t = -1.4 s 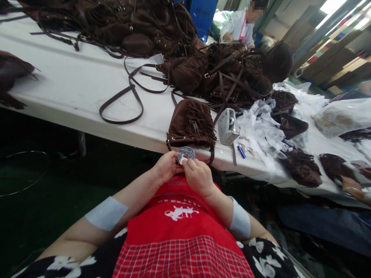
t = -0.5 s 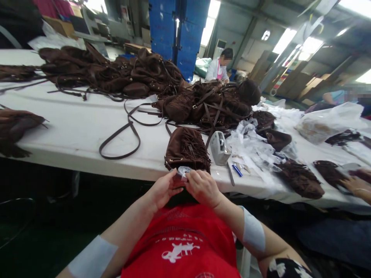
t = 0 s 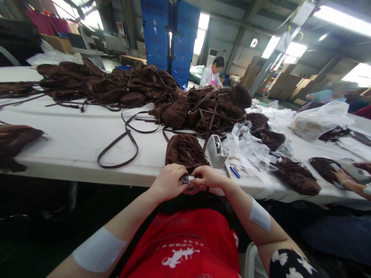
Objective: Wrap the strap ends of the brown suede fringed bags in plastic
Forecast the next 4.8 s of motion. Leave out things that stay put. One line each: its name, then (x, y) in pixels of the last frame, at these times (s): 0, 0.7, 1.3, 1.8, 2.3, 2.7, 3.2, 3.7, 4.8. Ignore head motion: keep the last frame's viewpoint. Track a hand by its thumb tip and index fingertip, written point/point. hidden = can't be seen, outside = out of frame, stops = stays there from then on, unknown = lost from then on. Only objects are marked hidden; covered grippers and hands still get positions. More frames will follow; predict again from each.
left hand: (186, 183)/(187, 175) (194, 177)/(191, 172) (192, 174)/(192, 173) (188, 176)/(190, 174) (188, 176)/(190, 172) (189, 180)/(194, 177) (191, 181)/(193, 177) (189, 178)/(190, 173) (174, 186)/(180, 182)
right hand: (191, 182)/(192, 181) (193, 175)/(190, 171) (194, 173)/(191, 168) (224, 152)/(223, 155) (225, 158)/(224, 162) (213, 166)/(214, 170) (193, 175)/(194, 182) (191, 173)/(192, 185) (204, 190)/(206, 191)

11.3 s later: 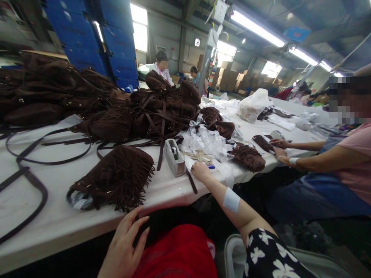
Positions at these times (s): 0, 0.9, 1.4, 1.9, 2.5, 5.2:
short clear plastic sleeve: (190, 162) (195, 168) (191, 164) (194, 167) stops
left hand: (146, 231)/(149, 219) (148, 235)/(150, 227) (151, 233)/(153, 227) (154, 234)/(154, 227) (137, 228)/(139, 222) unknown
right hand: (193, 169)/(193, 171) (212, 162)/(212, 158) (196, 172)/(195, 172) (229, 178)/(225, 178) (220, 204)/(218, 204) unknown

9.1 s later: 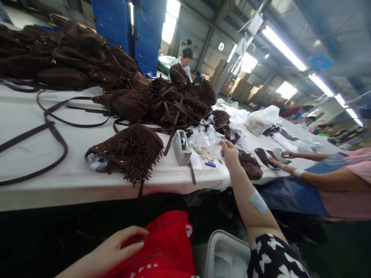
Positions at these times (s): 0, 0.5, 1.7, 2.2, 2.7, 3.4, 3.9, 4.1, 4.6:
brown suede fringed bag with straps: (129, 151) (129, 151) (137, 149) (132, 152) stops
short clear plastic sleeve: (222, 144) (154, 216) (95, 234) (77, 232) (109, 236) (103, 238) (107, 244) (108, 246) (111, 243)
left hand: (141, 243)/(149, 235) (150, 218)/(149, 223) (97, 221)/(96, 221) (83, 225)/(81, 226) (116, 221)/(115, 224) (111, 230)/(106, 237) unknown
right hand: (219, 141)/(218, 145) (143, 250)/(140, 251) (134, 211)/(138, 205) (106, 254)/(109, 250) (106, 251)/(116, 257) (109, 267)/(103, 260) (118, 219)/(116, 214) (117, 222)/(116, 216) (115, 228)/(113, 225)

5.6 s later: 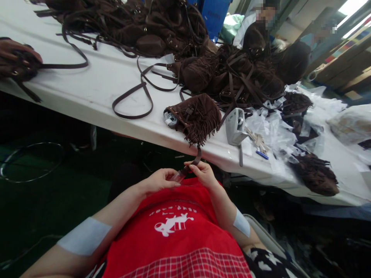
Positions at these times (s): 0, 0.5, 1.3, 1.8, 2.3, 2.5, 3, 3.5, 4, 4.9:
short clear plastic sleeve: (177, 178) (176, 180) (180, 177) (180, 185) (182, 188) (181, 184) (184, 176) (185, 170) (185, 169) (186, 158)
left hand: (182, 184)/(180, 180) (184, 177)/(179, 183) (189, 175)/(189, 172) (189, 187)/(190, 182) (189, 192)/(189, 190) (191, 181)/(189, 183) (193, 165)/(192, 172) (198, 155)/(197, 162) (199, 149)/(197, 158) (193, 148)/(194, 157)
right hand: (190, 167)/(185, 165) (188, 168)/(184, 166) (188, 164)/(185, 163) (193, 162)/(189, 164) (193, 164)/(189, 165) (190, 167)/(189, 166) (196, 159)/(190, 161) (197, 154)/(193, 159) (193, 158)/(191, 164) (195, 143)/(198, 150)

